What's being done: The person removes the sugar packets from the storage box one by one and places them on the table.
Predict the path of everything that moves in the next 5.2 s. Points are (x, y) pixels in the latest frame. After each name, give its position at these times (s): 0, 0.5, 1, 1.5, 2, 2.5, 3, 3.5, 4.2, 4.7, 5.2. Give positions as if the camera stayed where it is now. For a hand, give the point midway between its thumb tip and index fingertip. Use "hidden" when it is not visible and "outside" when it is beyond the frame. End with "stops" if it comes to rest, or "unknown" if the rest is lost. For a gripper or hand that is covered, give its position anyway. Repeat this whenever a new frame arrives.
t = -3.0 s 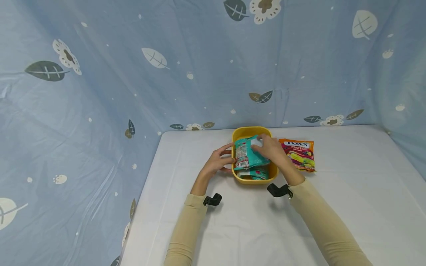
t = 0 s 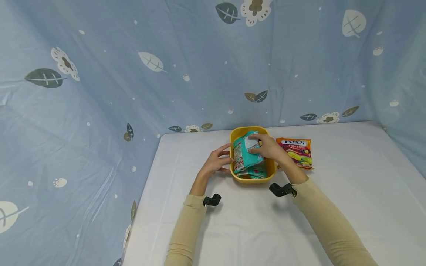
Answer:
teal candy packet: (248, 151) (248, 151) (249, 152) (250, 152) (251, 152) (252, 152) (255, 151) (257, 150) (262, 148) (266, 146) (272, 144)
right hand: (248, 144) (248, 143) (250, 142) (251, 142) (252, 143) (254, 141) (256, 138) (259, 137) (264, 135) (269, 133) (275, 133)

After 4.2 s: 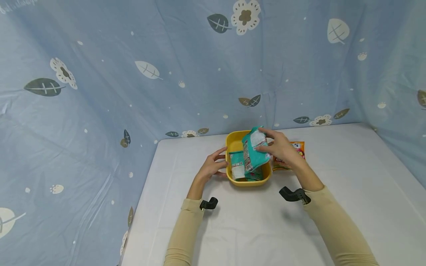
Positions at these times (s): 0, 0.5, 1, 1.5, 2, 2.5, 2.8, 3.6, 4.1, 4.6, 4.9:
teal candy packet: (256, 150) (259, 149) (265, 146) (270, 145) (278, 145) (283, 144) (288, 144) (302, 142) (309, 143) (314, 144) (317, 145)
right hand: (257, 138) (262, 136) (267, 135) (274, 134) (284, 133) (290, 132) (295, 131) (311, 130) (319, 131) (324, 131) (326, 133)

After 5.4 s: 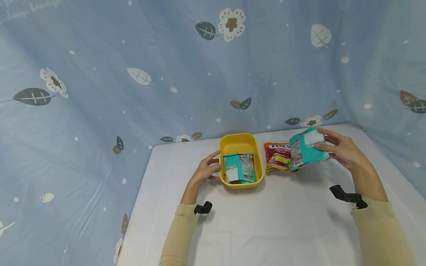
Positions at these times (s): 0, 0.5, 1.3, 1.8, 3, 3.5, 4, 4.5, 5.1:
teal candy packet: (308, 148) (310, 149) (312, 151) (313, 152) (314, 156) (314, 157) (315, 159) stops
right hand: (318, 136) (319, 137) (321, 139) (322, 141) (324, 147) (323, 148) (325, 150) stops

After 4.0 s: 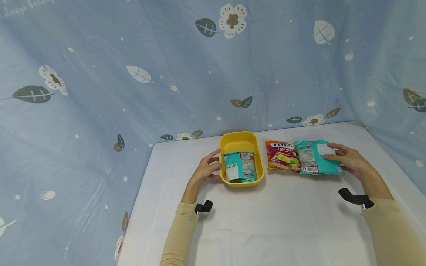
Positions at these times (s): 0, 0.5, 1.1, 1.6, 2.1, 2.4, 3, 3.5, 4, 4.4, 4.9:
right hand: (328, 149) (328, 151) (327, 152) (326, 152) (326, 153) (326, 153) (326, 154) (326, 154) (326, 154) (323, 153) (315, 151)

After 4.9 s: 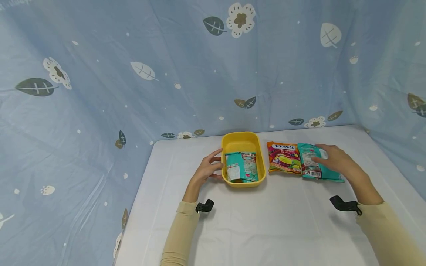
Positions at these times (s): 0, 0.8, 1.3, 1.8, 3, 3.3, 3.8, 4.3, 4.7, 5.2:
right hand: (317, 153) (307, 155) (300, 155) (292, 154) (277, 156) (273, 158) (262, 159) (257, 159) (251, 158) (246, 159)

